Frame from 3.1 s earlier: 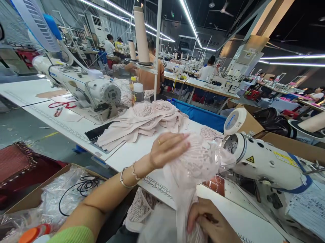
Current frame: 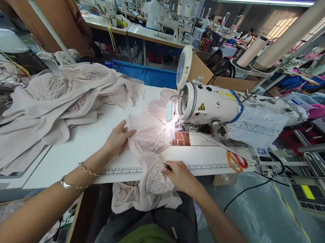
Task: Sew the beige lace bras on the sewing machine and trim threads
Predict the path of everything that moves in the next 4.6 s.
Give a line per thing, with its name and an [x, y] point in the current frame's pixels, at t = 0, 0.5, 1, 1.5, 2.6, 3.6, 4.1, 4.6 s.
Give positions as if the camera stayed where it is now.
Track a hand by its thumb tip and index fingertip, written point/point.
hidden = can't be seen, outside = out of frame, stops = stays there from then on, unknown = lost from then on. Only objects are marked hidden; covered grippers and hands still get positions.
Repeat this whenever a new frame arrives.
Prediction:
beige lace bra: [151, 157] [176, 165] [180, 151] [178, 158] [178, 158] [179, 157] [176, 152] [172, 155]
small black thread snips: [168, 167] [194, 164] [187, 150] [182, 141] [177, 142] [181, 142] [178, 138] [184, 158]
left hand: [139, 131]/[136, 123] [174, 160]/[179, 153] [174, 137]/[176, 137] [178, 148]/[177, 137] [177, 147]/[177, 134] [171, 149]/[177, 143] unknown
right hand: [161, 170]/[168, 175] [186, 164]/[193, 170] [180, 134]/[181, 138] [181, 138]/[180, 138] [181, 138]/[176, 132] [184, 141]/[176, 135] [181, 136]/[176, 135] [181, 151]/[184, 158]

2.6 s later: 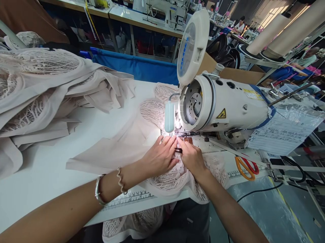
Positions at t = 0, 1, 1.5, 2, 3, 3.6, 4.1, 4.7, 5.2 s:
beige lace bra: [183, 174] [184, 172] [179, 164] [175, 172] [178, 156] [179, 152] [180, 154] [177, 147] [177, 143]
small black thread snips: [179, 150] [184, 151] [179, 144] [189, 171] [187, 150] [189, 148] [194, 160] [189, 150] [183, 162]
left hand: [179, 158]/[178, 141] [172, 160]/[178, 151] unknown
right hand: [183, 145]/[177, 138] [187, 149]/[177, 142] [183, 143]/[177, 141] [184, 163]/[189, 171] [190, 147]/[178, 139] [188, 142]/[180, 140] [199, 153]/[183, 150] [195, 145]/[180, 142] [192, 140]/[189, 135]

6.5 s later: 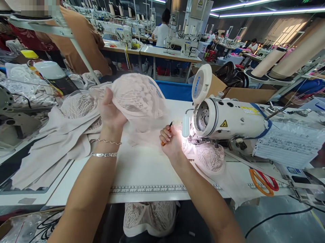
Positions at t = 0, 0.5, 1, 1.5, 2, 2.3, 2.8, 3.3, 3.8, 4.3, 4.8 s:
beige lace bra: [138, 103] [155, 192] [171, 238] outside outside outside outside outside outside outside outside
small black thread snips: [168, 131] [173, 178] [195, 237] [209, 219] [208, 203] [209, 204] [211, 204] [213, 216] outside outside [233, 227]
left hand: [111, 82]/[130, 78] [146, 207]/[158, 194] [171, 207]/[176, 212] [161, 199]/[154, 219] [157, 201]/[145, 215] [153, 202]/[144, 219] [157, 198]/[147, 216] [163, 198]/[153, 215] outside/[205, 234] [194, 235]/[193, 237] [165, 207]/[166, 210]
right hand: [169, 122]/[168, 130] [164, 178]/[173, 186] [194, 228]/[186, 241] [197, 231]/[206, 234] [203, 210]/[210, 216] [204, 210]/[212, 217] [205, 212]/[214, 218] [214, 229]/[206, 227] outside outside [215, 218]/[221, 230]

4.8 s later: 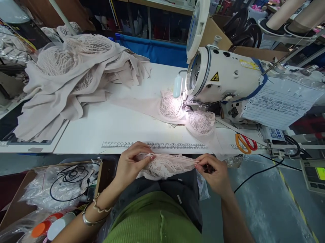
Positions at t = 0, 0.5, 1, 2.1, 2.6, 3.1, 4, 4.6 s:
beige lace bra: [165, 166] [167, 166] [176, 175] [175, 172] [176, 172] [176, 173] [198, 197] [154, 168]
small black thread snips: [208, 168] [205, 162] [188, 169] [197, 165] [203, 161] [191, 165] [223, 202] [174, 162]
left hand: [153, 155]/[154, 156] [153, 153]/[152, 154] [178, 169]/[175, 174] [182, 164]/[171, 166] [183, 164]/[180, 167] [182, 163]/[180, 168] [180, 174]/[193, 168] [132, 168]/[125, 176]
right hand: [196, 163]/[199, 170] [195, 158]/[195, 162] [177, 171]/[179, 170] [184, 160]/[190, 165] [193, 157]/[188, 164] [180, 161]/[180, 160] [215, 231]/[209, 197] [171, 162]/[172, 166]

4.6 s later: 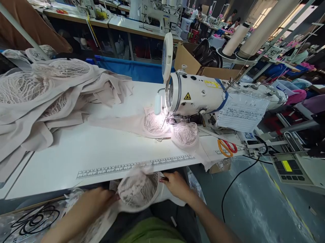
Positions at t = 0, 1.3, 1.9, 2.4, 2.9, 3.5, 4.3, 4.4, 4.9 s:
beige lace bra: [170, 131] [168, 129] [168, 130] [166, 129] [165, 128] [165, 128] [162, 133] [162, 133] [159, 130]
small black thread snips: [165, 178] hidden [182, 129] [178, 133] [178, 129] [177, 133] stops
left hand: [117, 196]/[108, 208] [160, 136]/[163, 137] [158, 133]/[164, 132] [156, 125]/[164, 127] [161, 128]/[162, 131] [162, 132]/[168, 127] [166, 134]/[171, 134] [165, 135]/[170, 135] [165, 128]/[166, 132]

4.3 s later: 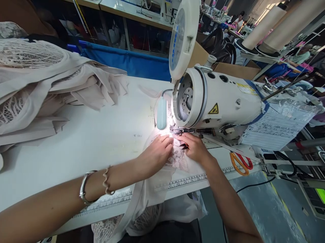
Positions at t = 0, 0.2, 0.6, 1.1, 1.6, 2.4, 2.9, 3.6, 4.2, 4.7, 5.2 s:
beige lace bra: [165, 147] [165, 147] [161, 143] [159, 140] [159, 137] [156, 134] [155, 131] [149, 118] [145, 110] stops
beige lace bra: [18, 66] [18, 66] [18, 66] [18, 66] [18, 66] [18, 66] [18, 66] [18, 66] [18, 66] hidden [143, 186]
small black thread snips: [184, 146] [186, 148] [184, 149] [185, 153] [184, 152] [184, 153] [185, 153] [185, 150] [184, 170] [187, 186] [194, 223]
left hand: [170, 149]/[176, 148] [169, 150]/[175, 149] [169, 141]/[169, 144] [164, 140]/[163, 146] [164, 138]/[168, 141] [164, 139]/[165, 146] [165, 143]/[171, 145] [163, 133]/[166, 137] [52, 106]/[18, 84] outside unknown
right hand: [187, 145]/[174, 139] [187, 144]/[177, 144] [186, 142]/[172, 142] [180, 142]/[171, 145] [182, 142]/[172, 144] [182, 142]/[172, 145] [179, 143]/[177, 150] [186, 141]/[175, 145] [190, 165]/[174, 163] unknown

